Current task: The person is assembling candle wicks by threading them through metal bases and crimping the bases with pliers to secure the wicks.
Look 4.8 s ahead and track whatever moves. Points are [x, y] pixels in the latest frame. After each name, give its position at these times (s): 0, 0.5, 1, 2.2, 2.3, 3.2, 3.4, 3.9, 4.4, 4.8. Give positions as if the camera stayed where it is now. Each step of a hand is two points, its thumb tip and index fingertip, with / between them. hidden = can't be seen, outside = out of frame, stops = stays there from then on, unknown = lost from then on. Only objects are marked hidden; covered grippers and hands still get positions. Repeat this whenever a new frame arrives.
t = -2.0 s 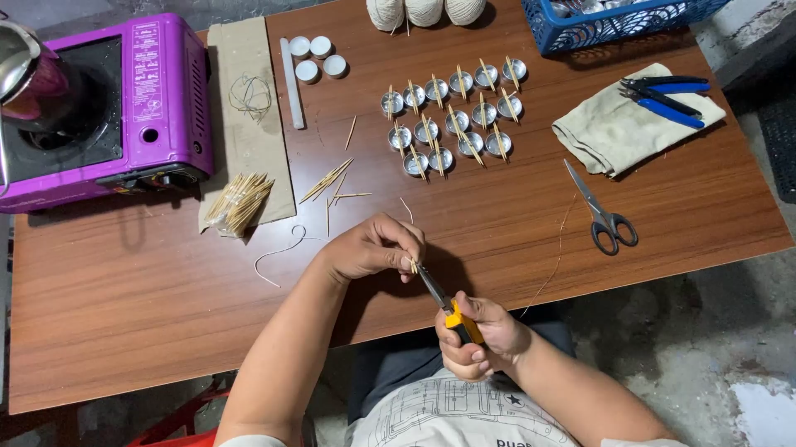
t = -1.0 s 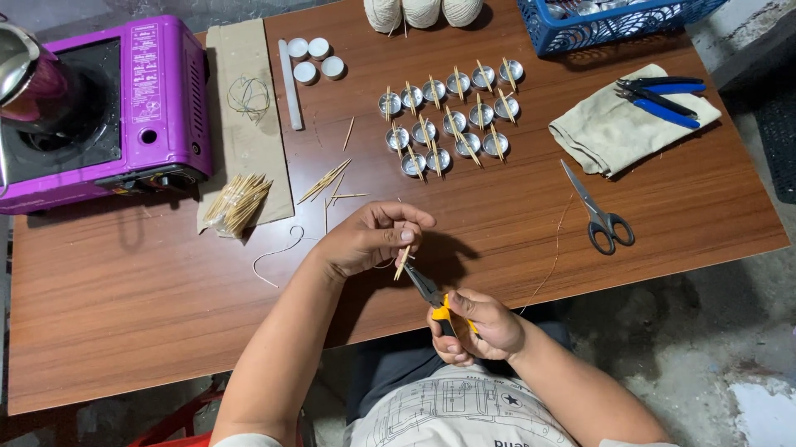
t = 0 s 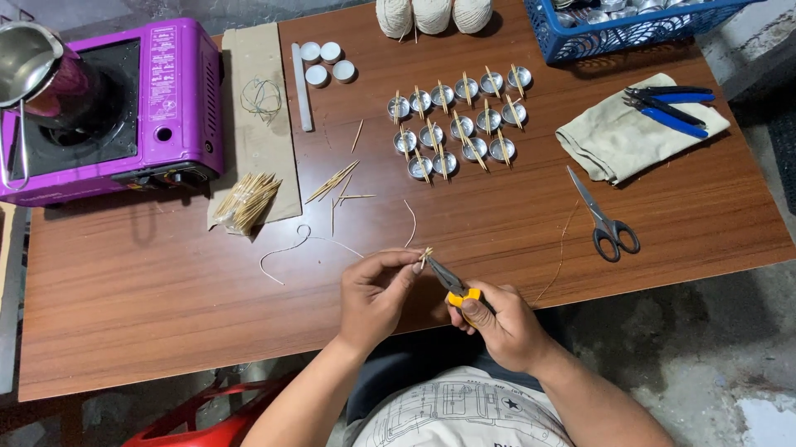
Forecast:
yellow-handled needle-nose pliers: [460, 293] [452, 306] [455, 301] [479, 280] [477, 275] [488, 294] [488, 294] [486, 304] [483, 305] [477, 307]
toothpick holder with wick: [424, 257] [421, 273] [433, 263] [416, 253] [418, 254] [423, 268] [427, 274] [433, 281] stops
left hand: [418, 266]/[419, 259] [416, 283]/[432, 273] [428, 279]/[439, 250] [424, 265]/[415, 241] [426, 268]/[417, 243] [422, 279]/[415, 263] [424, 287]/[418, 266] [427, 291]/[422, 274] [429, 291]/[426, 274] [438, 289]/[438, 271]
right hand: [465, 301]/[454, 316] [456, 312]/[443, 324] [464, 300]/[445, 320] [479, 300]/[459, 276] [481, 283]/[464, 257] [487, 303]/[486, 290] [485, 303]/[485, 291] [481, 313]/[480, 300] [472, 313]/[465, 313] [461, 315]/[464, 333]

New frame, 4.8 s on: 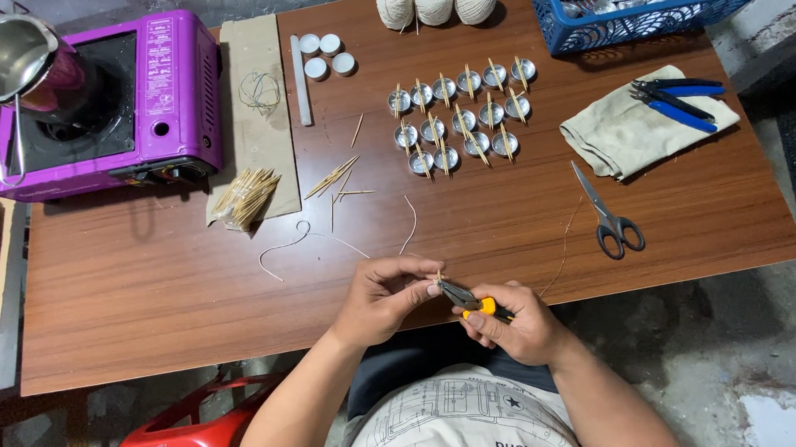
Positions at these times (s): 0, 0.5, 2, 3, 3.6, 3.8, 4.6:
yellow-handled needle-nose pliers: [480, 307] [479, 307] [493, 292] [494, 250] [494, 216] [493, 208] [493, 208]
toothpick holder with wick: [439, 277] [437, 282] [439, 258] [416, 227] [429, 229] [436, 232] [454, 240]
left hand: [440, 288]/[440, 269] [442, 288]/[446, 277] [421, 259]/[424, 249] [418, 244]/[416, 233] [424, 249]/[425, 237] [428, 251]/[429, 239] [435, 258]/[443, 249]
right hand: [464, 315]/[467, 332] [462, 313]/[469, 332] [474, 298]/[474, 313] [492, 262]/[482, 240] [482, 233]/[489, 198] [470, 255]/[464, 232] [466, 246]/[466, 251]

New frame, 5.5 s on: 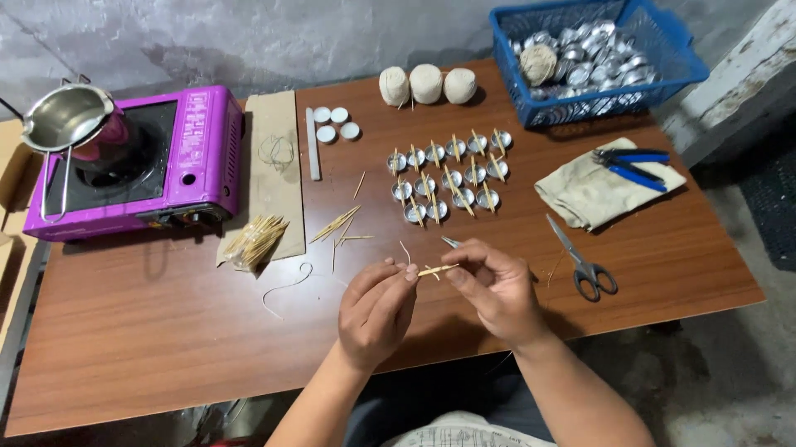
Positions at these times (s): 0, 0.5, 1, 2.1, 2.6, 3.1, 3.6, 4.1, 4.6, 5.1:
toothpick holder with wick: [433, 271] [436, 261] [420, 249] [415, 244] [414, 238] [410, 236] [402, 230] [360, 204] [367, 207] [371, 216]
aluminium tealight cup: hidden hidden hidden [581, 40] [550, 17] [402, 130] [402, 135] [392, 132] stops
left hand: [416, 274]/[420, 272] [434, 276]/[439, 273] [421, 259]/[425, 267] [416, 253]/[419, 260] [416, 246]/[416, 257] [410, 244]/[411, 253] [405, 239]/[407, 249] [365, 211]/[373, 219] [364, 214]/[367, 221] [369, 219]/[368, 219]
right hand: [447, 271]/[442, 256] [447, 254]/[440, 251] [537, 93]/[532, 84] [588, 36]/[588, 37] [564, 17]/[561, 4] [407, 134]/[398, 126] [405, 128]/[401, 123] [376, 199]/[367, 177] [373, 225]/[371, 194] [378, 235]/[374, 206]

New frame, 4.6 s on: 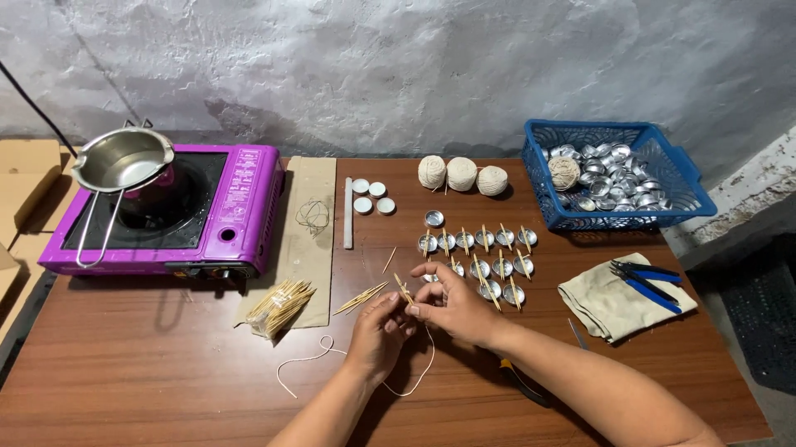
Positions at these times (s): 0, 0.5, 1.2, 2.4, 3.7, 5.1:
toothpick holder with wick: [404, 291] [408, 300] [419, 297] [436, 214] [441, 212] [434, 221]
left hand: [398, 296]/[401, 304] [405, 303]/[403, 302] [401, 299]/[405, 298] [407, 309]/[409, 308] [403, 311]/[408, 307] [395, 309]/[399, 308]
right hand: [411, 311]/[410, 278] [415, 323]/[410, 290] [422, 315]/[424, 292] [445, 217]/[444, 217] [450, 212]/[448, 216] [445, 212]/[442, 210]

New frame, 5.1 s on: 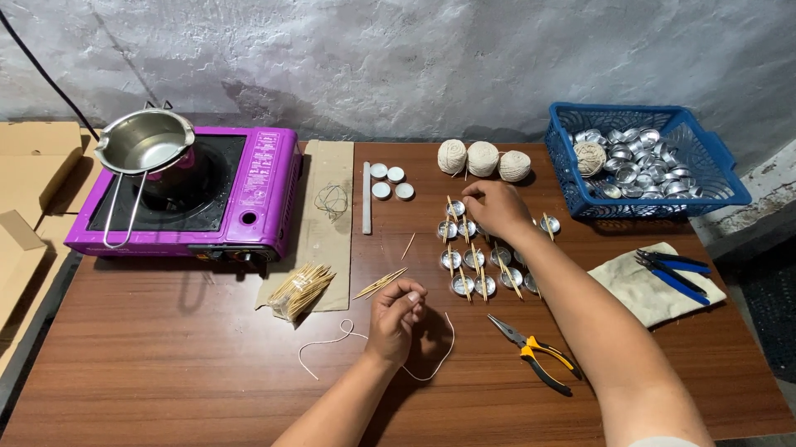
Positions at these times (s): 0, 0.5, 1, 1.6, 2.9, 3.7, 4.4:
thin copper wire: hidden hidden [595, 426] hidden [405, 411] [394, 390] [364, 381]
left hand: [417, 296]/[421, 295] [380, 272]/[382, 281] [484, 445]/outside outside [273, 363]/[290, 386] [327, 340]/[303, 330] [456, 398]/[446, 402]
right hand: [467, 198]/[464, 197] [557, 377]/[552, 359] outside outside outside [465, 400]/[482, 412] [473, 401]/[494, 418]

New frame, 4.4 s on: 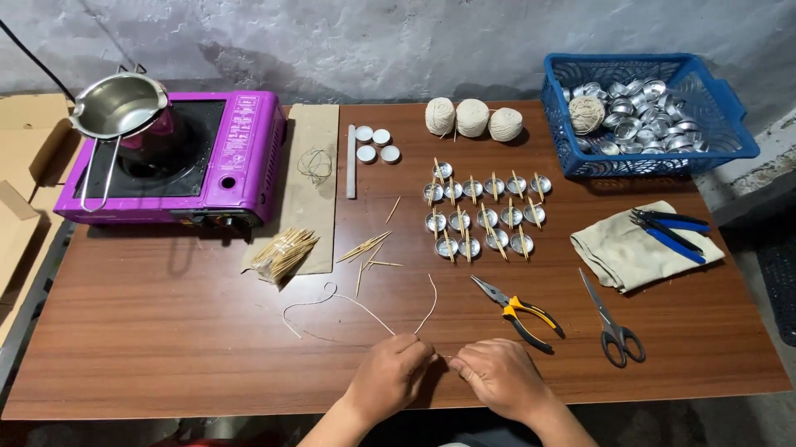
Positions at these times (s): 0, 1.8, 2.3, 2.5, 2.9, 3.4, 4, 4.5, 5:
aluminium tealight cup: hidden hidden [648, 74] [651, 80] [656, 93] [665, 114] [549, 264] [471, 160] [466, 170]
thin copper wire: [354, 344] hidden hidden hidden [335, 342] [327, 351] [334, 340] [331, 341] [337, 344]
right hand: [452, 361]/[474, 377] [625, 116]/[623, 116] [649, 80]/[654, 73] [653, 84]/[656, 81] [673, 91]/[661, 82] [665, 114]/[659, 122] [557, 266]/[549, 261] [476, 150]/[474, 155] [468, 158]/[466, 161]

